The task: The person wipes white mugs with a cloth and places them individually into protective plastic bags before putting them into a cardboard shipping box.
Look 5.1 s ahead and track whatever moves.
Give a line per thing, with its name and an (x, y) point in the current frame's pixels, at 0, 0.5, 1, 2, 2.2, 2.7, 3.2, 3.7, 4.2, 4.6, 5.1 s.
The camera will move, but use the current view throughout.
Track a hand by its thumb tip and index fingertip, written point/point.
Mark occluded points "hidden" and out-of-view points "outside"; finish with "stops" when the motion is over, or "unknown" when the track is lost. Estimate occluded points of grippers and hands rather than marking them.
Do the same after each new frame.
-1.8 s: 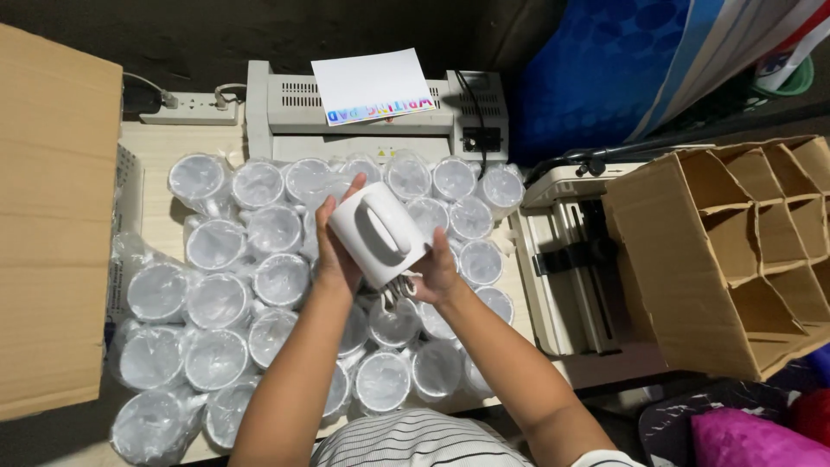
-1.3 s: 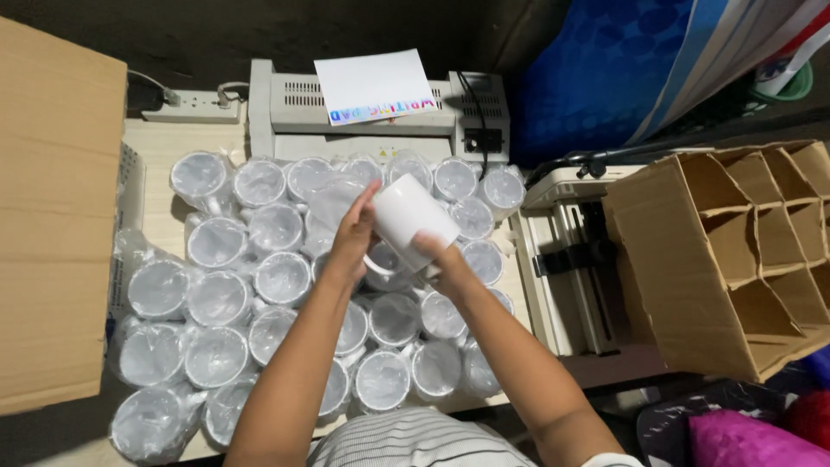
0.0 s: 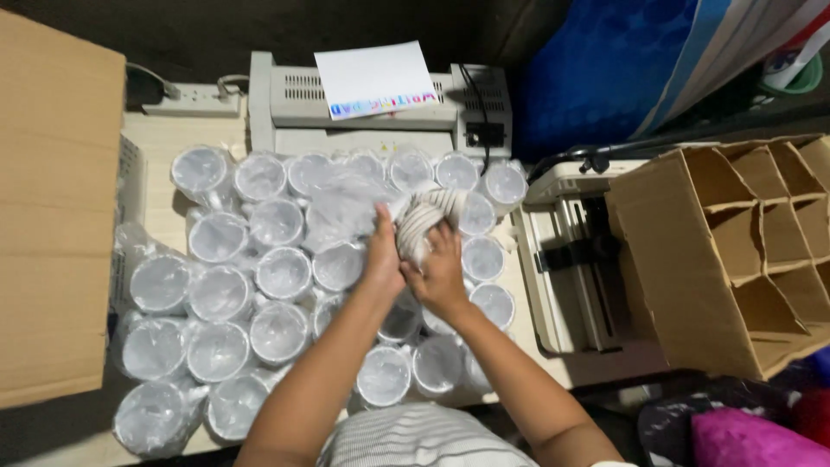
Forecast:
white mug: (412, 223) (400, 239) (429, 252) (416, 207) (398, 196) (414, 220) (413, 222) (402, 203) (415, 211) (434, 214) (417, 222)
striped cloth: (427, 221) (435, 226) (448, 223) (463, 207) (439, 210) (456, 217) (467, 186) (433, 201) (464, 218) (481, 230) (495, 225)
left hand: (379, 207)/(416, 213) (408, 225)/(407, 241) (413, 225)/(419, 244) (360, 197)/(391, 192) (350, 192)/(382, 181) (368, 197)/(403, 195) (378, 207)/(419, 210) (386, 203)/(413, 200) (385, 227)/(396, 181) (391, 213)/(412, 198) (369, 206)/(404, 196)
right hand: (403, 265)/(409, 237) (430, 199)/(425, 203) (430, 209)/(421, 216) (457, 188)/(430, 181) (456, 189)/(431, 176) (453, 182)/(438, 176) (477, 165)/(465, 164) (422, 207)/(431, 190) (458, 209)/(443, 202) (477, 193)/(456, 191) (481, 196)/(499, 194)

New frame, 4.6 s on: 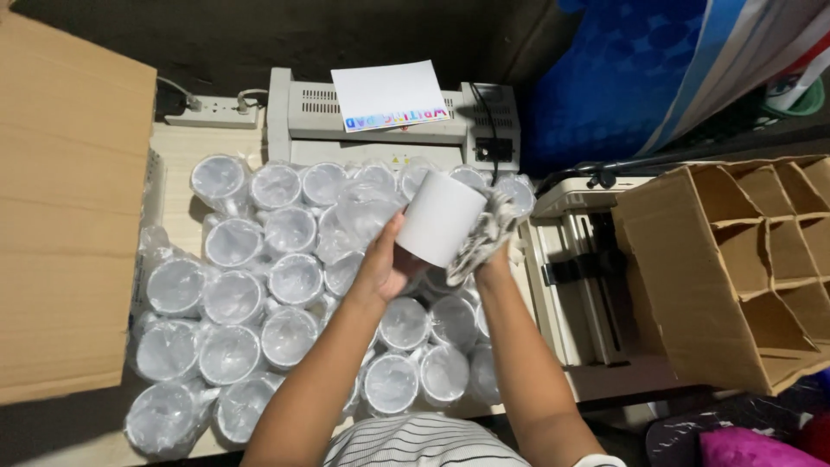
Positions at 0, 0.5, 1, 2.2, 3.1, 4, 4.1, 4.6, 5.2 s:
white mug: (438, 219) (422, 227) (428, 233) (439, 245) (433, 240) (425, 248) (426, 245) (413, 231) (389, 225)
striped cloth: (484, 236) (501, 231) (416, 275) (433, 293) (482, 234) (422, 313) (426, 310) (413, 299) (473, 259)
left hand: (397, 216)/(417, 204) (375, 210)/(409, 201) (413, 221)/(389, 179) (384, 227)/(409, 225) (387, 234)/(426, 236) (392, 224)/(405, 208) (385, 217)/(399, 204) (365, 216)/(403, 210) (338, 211)/(379, 199)
right hand: (481, 200)/(460, 197) (485, 203)/(502, 201) (399, 285)/(405, 242) (472, 209)/(442, 215) (493, 201)/(471, 207) (427, 284)/(410, 253) (433, 266)/(415, 246) (435, 246)/(406, 233) (476, 221)/(464, 232)

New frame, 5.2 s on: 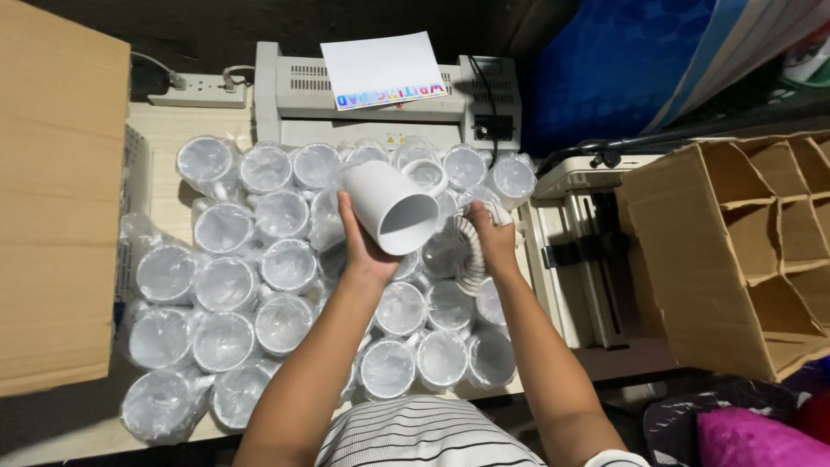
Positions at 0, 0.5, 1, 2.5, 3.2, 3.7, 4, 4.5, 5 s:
white mug: (389, 208) (405, 215) (474, 224) (429, 222) (433, 197) (397, 223) (388, 221) (382, 211) (390, 226)
striped cloth: (476, 243) (439, 281) stops
clear plastic bag: (332, 208) (332, 208) (348, 210) (400, 212) (418, 223) (384, 233) (373, 233) (361, 205) (365, 247)
left hand: (335, 193)/(379, 181) (354, 198)/(391, 198) (421, 211)/(410, 201) (448, 275)/(479, 264) (431, 270)/(436, 241) (350, 226)/(357, 206) (343, 218)/(356, 204) (324, 196)/(338, 182) (369, 204)/(374, 185)
right hand: (479, 202)/(467, 214) (451, 240)/(475, 191) (493, 231)/(489, 213) (445, 222)/(447, 201) (457, 208)/(463, 190) (395, 210)/(409, 210) (387, 206)/(405, 205) (399, 182)/(429, 194) (384, 233)/(375, 226)

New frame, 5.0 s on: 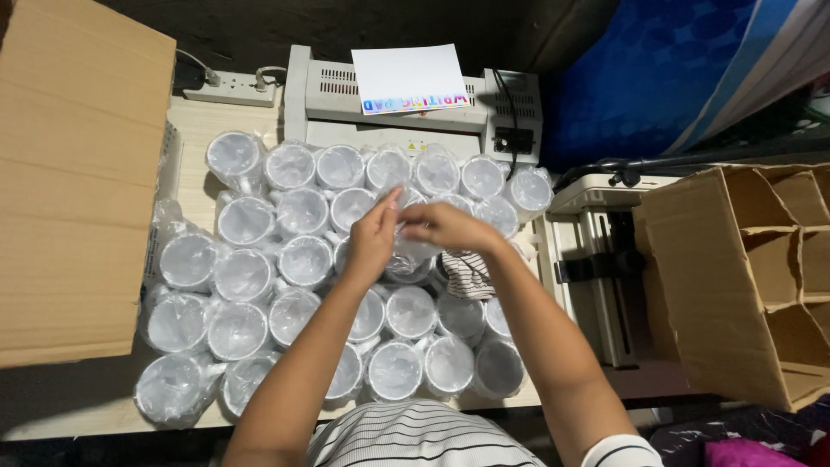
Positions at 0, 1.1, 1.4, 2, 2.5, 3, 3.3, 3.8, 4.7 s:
white mug: (411, 227) (405, 216) (403, 219) (404, 216) (396, 210) (404, 215) (314, 184) outside outside
clear plastic bag: (412, 230) (406, 224) (403, 223) (404, 219) (396, 211) (404, 216) (314, 186) outside (2, 156)
left hand: (393, 204)/(399, 187) (401, 248)/(399, 223) (399, 217)/(395, 199) (380, 204)/(390, 187) (393, 228)/(385, 213) (398, 228)/(386, 196) (318, 205)/(284, 157) outside outside
right hand: (405, 233)/(397, 226) (415, 217)/(419, 214) (414, 227)/(419, 212) (387, 248)/(395, 235) (390, 229)/(390, 204) (394, 237)/(403, 209) (305, 225)/(310, 176) outside outside

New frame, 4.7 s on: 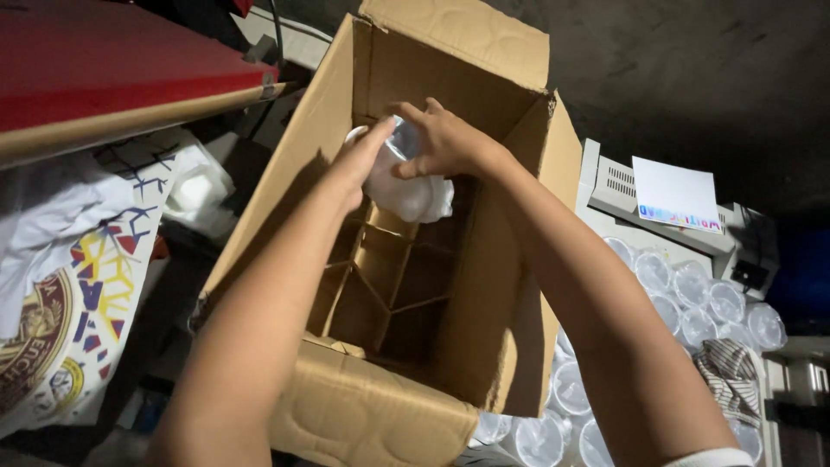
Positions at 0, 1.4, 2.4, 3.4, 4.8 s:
white mug: (409, 171) (446, 164) (465, 170) (461, 185) (482, 170)
clear plastic bag: (411, 179) (446, 171) (463, 176) (460, 191) (481, 174)
left hand: (391, 120)/(395, 130) (421, 166)/(420, 165) (430, 173)/(429, 178) (406, 280)/(409, 265) (396, 237)/(391, 226)
right hand: (398, 186)/(399, 100) (432, 160)/(464, 107) (448, 161)/(475, 120) (459, 190)/(454, 157) (465, 154)/(476, 109)

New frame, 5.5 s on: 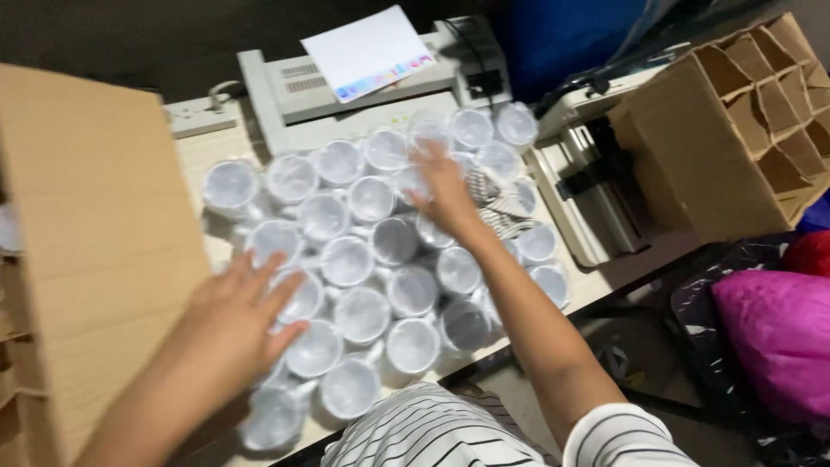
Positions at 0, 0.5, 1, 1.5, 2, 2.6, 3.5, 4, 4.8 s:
striped cloth: (498, 202) (479, 206) (511, 211) (506, 213) (513, 212) (508, 221) stops
white mug in plastic wrap: (516, 125) (516, 125) (516, 125) (511, 134) (524, 138) (492, 140) (415, 184) (423, 196) (446, 217)
left hand: (299, 325)/(297, 267) (475, 273)/(464, 250) (498, 241)/(495, 211) (494, 245)/(488, 218) (498, 245)/(491, 218) (433, 172)/(446, 162) (357, 197)/(381, 184) (371, 198)/(405, 184) (394, 206)/(427, 202)
right hand: (403, 196)/(404, 152) (481, 213)/(479, 183) (512, 160)/(509, 140) (506, 163)/(504, 157) (520, 167)/(523, 165) (508, 184)/(510, 176) (437, 242)/(456, 236) (463, 178)/(446, 166) (463, 191)/(460, 151)

